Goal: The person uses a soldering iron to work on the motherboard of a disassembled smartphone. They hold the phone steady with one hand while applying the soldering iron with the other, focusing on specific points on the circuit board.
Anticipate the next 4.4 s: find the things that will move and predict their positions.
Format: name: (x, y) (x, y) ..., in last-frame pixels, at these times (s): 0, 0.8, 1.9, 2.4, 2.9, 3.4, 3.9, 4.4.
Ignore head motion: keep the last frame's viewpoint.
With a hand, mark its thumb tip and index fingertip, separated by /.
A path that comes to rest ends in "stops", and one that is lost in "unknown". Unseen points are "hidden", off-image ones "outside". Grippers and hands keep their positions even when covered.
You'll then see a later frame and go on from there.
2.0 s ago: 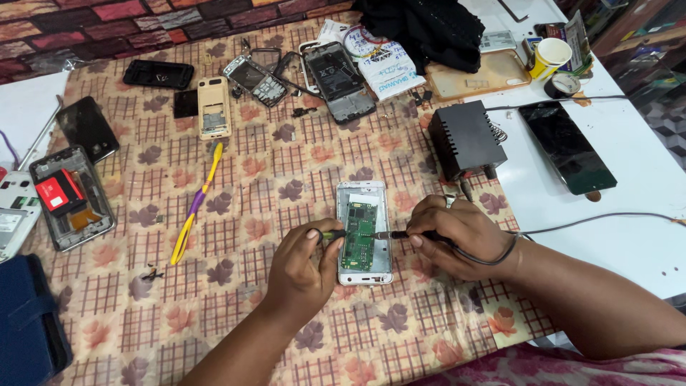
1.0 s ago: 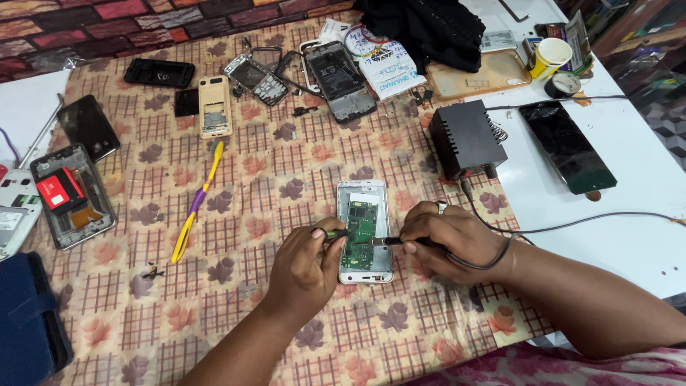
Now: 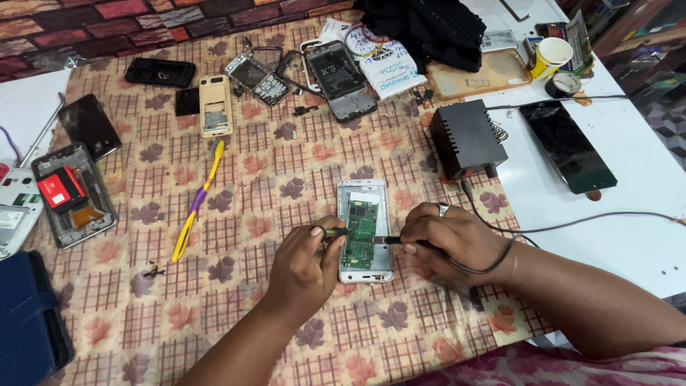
right hand: (409, 247)/(412, 239) (409, 251)/(411, 243) (419, 239)/(422, 230) (409, 251)/(415, 242) (407, 255)/(410, 244) stops

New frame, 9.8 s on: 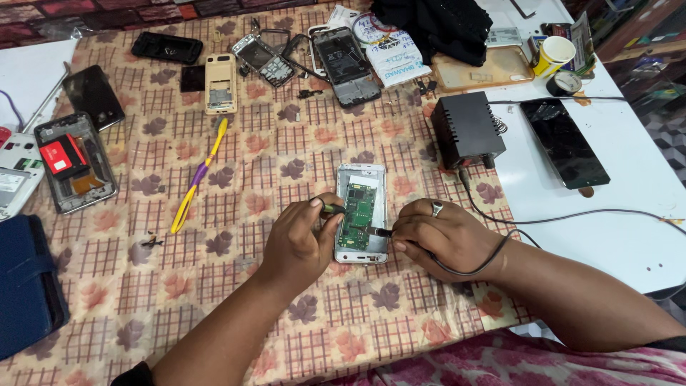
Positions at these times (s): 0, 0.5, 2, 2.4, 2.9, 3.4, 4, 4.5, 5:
black corded soldering iron: (402, 236) (403, 236) (409, 224) (408, 223) (407, 229) stops
right hand: (396, 244)/(401, 236) (399, 245)/(401, 235) (411, 232)/(410, 221) (408, 232)/(408, 222) (405, 238)/(409, 228) (404, 237)/(406, 230) stops

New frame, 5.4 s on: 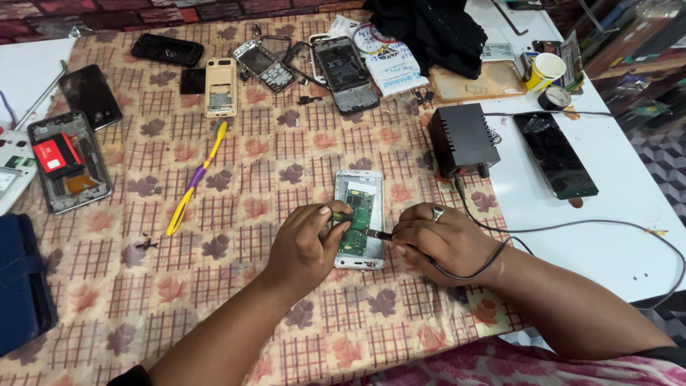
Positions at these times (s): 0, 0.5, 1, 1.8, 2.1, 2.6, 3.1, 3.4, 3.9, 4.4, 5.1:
black corded soldering iron: (402, 239) (403, 237) (403, 234) (407, 241) (419, 222) (425, 200) (423, 208) (424, 204) (426, 203) (428, 207) (423, 231)
left hand: (345, 223)/(328, 213) (346, 224)/(330, 215) (345, 222)/(328, 212) (344, 223)/(328, 213) (345, 225)/(327, 214) (343, 225)/(323, 214) (342, 224)/(322, 214) (342, 225)/(322, 210) (343, 226)/(322, 214) (339, 225)/(319, 209) (338, 227)/(315, 208)
right hand: (398, 245)/(399, 237) (398, 243)/(398, 235) (399, 243)/(399, 234) (407, 246)/(410, 242) (421, 229)/(423, 223) (427, 208)/(426, 198) (420, 218)/(422, 207) (417, 213)/(423, 203) (427, 210)/(430, 201) (424, 216)/(430, 206) (417, 241)/(424, 227)

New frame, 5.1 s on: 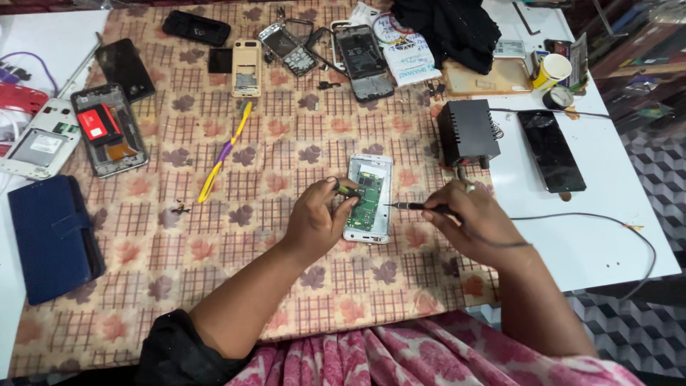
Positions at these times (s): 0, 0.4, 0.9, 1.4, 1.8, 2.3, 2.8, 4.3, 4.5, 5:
black corded soldering iron: (431, 208) (432, 193) (427, 191) (427, 185) (432, 188) (426, 208) (426, 210) (414, 206) stops
small green and black screwdriver: (345, 191) (346, 187) (336, 182) (336, 176) (335, 181) (344, 184) (353, 189) stops
left hand: (354, 200)/(336, 180) (352, 198)/(340, 183) (343, 189)/(324, 174) (344, 183)/(325, 168) (344, 189)/(320, 169) (352, 193)/(332, 175) (358, 198)/(355, 184) (358, 195)/(345, 181) stops
right hand: (425, 217)/(432, 204) (434, 196)/(440, 188) (426, 202)/(429, 186) (423, 192)/(430, 182) (429, 196)/(435, 185) (427, 217)/(427, 206) (426, 218)/(427, 207) (413, 215)/(414, 204) stops

